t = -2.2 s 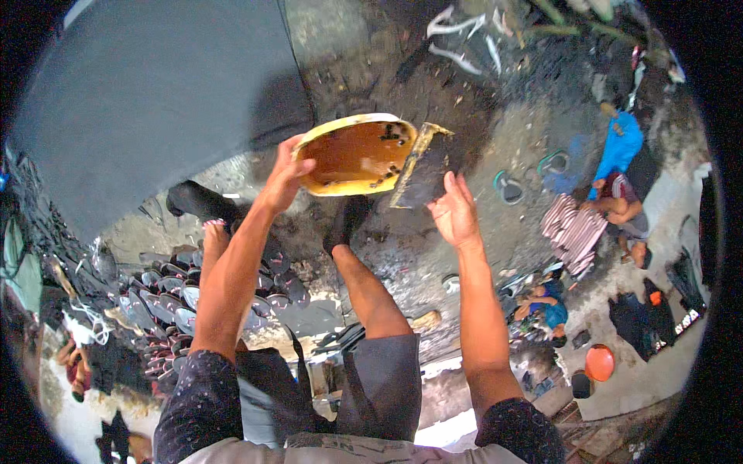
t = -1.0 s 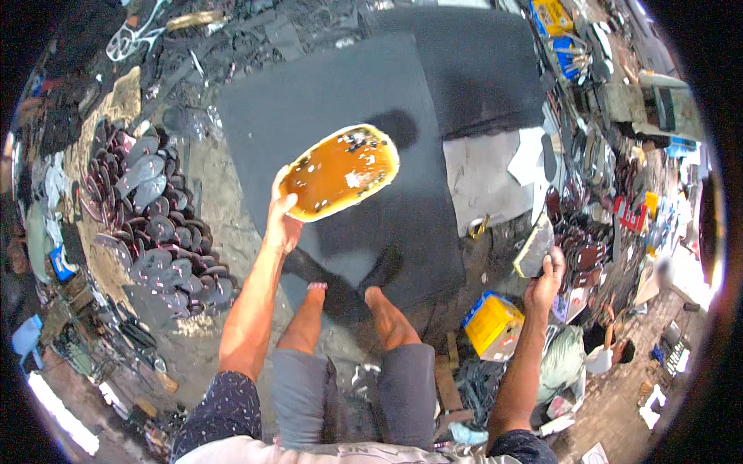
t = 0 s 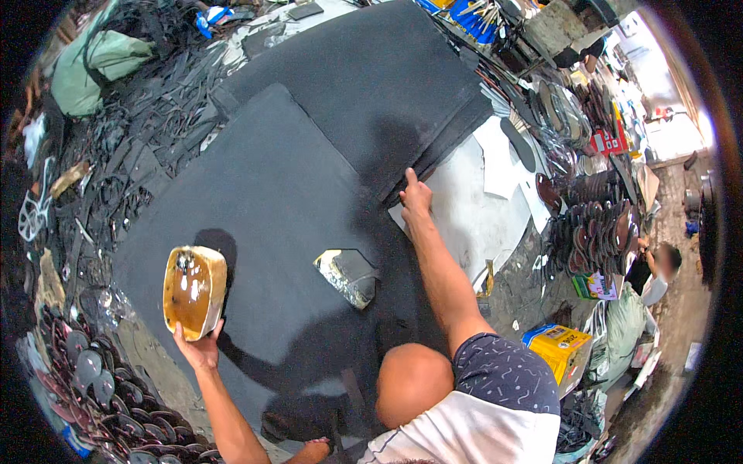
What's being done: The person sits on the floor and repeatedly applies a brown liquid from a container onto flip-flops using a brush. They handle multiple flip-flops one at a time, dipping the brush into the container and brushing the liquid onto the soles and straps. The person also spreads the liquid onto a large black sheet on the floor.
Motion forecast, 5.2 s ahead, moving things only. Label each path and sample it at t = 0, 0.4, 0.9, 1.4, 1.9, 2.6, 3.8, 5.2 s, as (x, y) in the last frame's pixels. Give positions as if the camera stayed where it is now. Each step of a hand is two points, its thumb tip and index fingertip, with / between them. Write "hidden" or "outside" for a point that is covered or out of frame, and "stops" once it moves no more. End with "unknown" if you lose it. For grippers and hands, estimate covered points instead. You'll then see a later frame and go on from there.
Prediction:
glue-crusted black spreader: (347, 277) (347, 277) (347, 277) (347, 277) (347, 277) (347, 277) (324, 284) (370, 238)
stack of black rubber sheets: (377, 93) (368, 90) (373, 89) (358, 82) (339, 66) (330, 40) stops
left hand: (175, 323)/(181, 308) (163, 342)/(175, 327) (245, 188)/(230, 175) (267, 198)/(238, 182) (271, 196)/(247, 180) (201, 199)/(186, 183) (329, 279)/(330, 276) (224, 271)/(217, 257)
right hand: (407, 169)/(411, 181) (400, 167)/(410, 166) (402, 162)/(402, 163) (413, 132)/(415, 136) (400, 54)/(411, 60) (373, 193)/(373, 185) (359, 253)/(357, 251) (377, 229)/(368, 234)

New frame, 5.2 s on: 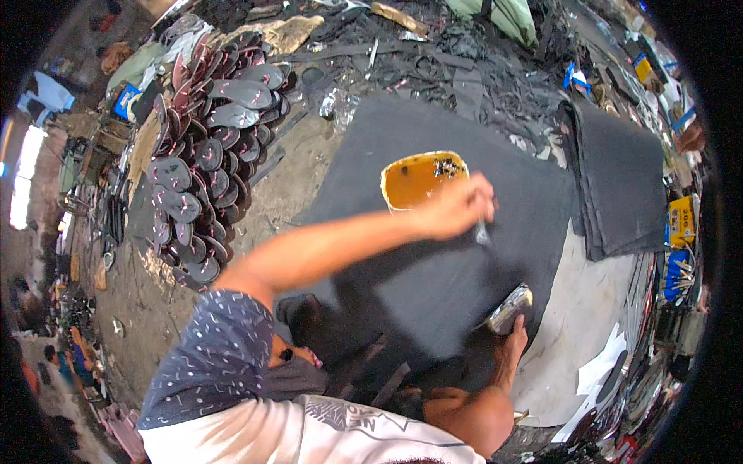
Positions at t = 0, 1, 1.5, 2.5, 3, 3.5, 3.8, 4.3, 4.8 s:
yellowish plastic glue tub: (423, 181) (423, 181) (423, 181) (428, 181) (466, 166) (516, 143) (526, 132) (449, 64) (273, 173)
glue-crusted black spreader: (510, 311) (492, 283) (495, 287) (548, 254) (564, 252) (567, 186) (569, 176) (533, 201) (511, 200)
crumpled clear plastic wrapper: (338, 108) (338, 108) (316, 16) (448, 33) stops
left hand: (489, 212)/(491, 201) (317, 118)/(306, 78) outside (391, 177)/(393, 176) (434, 160)/(423, 131) (482, 128)/(471, 96) (501, 115)/(501, 113) (399, 53)/(418, 57) (236, 188)/(249, 182)
right hand: (523, 311)/(512, 307) (508, 287)/(504, 290) (512, 288)/(505, 292) (554, 268)/(557, 257) (565, 260)/(572, 248) (565, 205)/(573, 190) (568, 196)/(579, 182) (534, 219)/(538, 205) (514, 196)/(521, 194)

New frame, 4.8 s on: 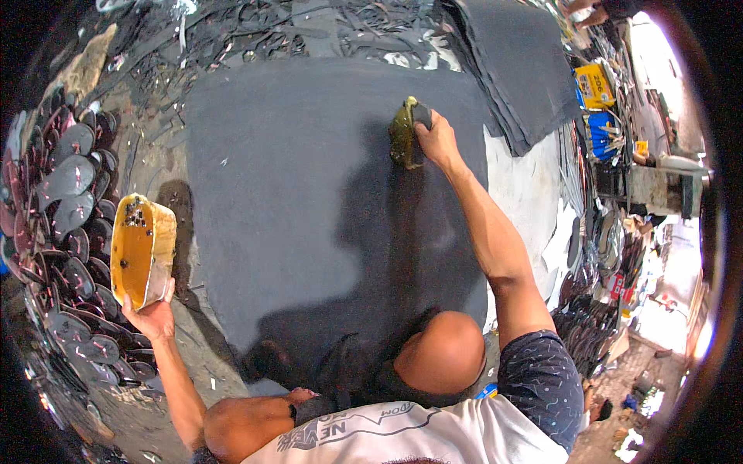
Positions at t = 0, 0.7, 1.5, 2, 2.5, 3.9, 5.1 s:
glue-crusted black spreader: (413, 128) (264, 90) (211, 148) (353, 156) (439, 284) (466, 241) (420, 92)
left hand: (123, 294)/(129, 270) (142, 306)/(127, 292) (253, 245)/(243, 227) (250, 241)/(249, 226) (316, 231)/(332, 217) (318, 234)/(334, 220) (327, 248)/(337, 232)
right hand: (416, 124)/(422, 117) (264, 82)/(276, 73) (216, 135)/(203, 133) (375, 143)/(352, 146) (453, 290)/(442, 278) (469, 243)/(475, 244) (428, 92)/(425, 83)

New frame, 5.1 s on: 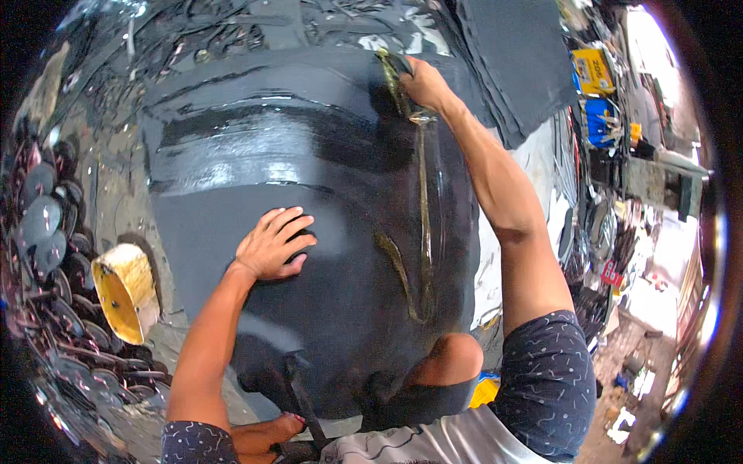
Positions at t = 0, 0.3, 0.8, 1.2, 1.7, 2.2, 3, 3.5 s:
glue-crusted black spreader: (396, 77) (306, 47) (427, 179) (400, 95) (409, 256) (406, 370) (399, 404) (448, 366)
left hand: (301, 260)/(309, 244) (303, 252)/(310, 234) (297, 249)/(305, 229) (298, 248)/(306, 226) (291, 235)/(303, 214) (280, 264)/(284, 240) (281, 270)/(285, 247) (279, 269)/(284, 247)
right hand: (405, 77)/(402, 65) (319, 60)/(305, 46) (455, 180)/(432, 175) (403, 106)/(405, 95) (432, 261)/(409, 250) (420, 375)/(412, 364) (401, 405)/(408, 402) (449, 365)/(444, 365)

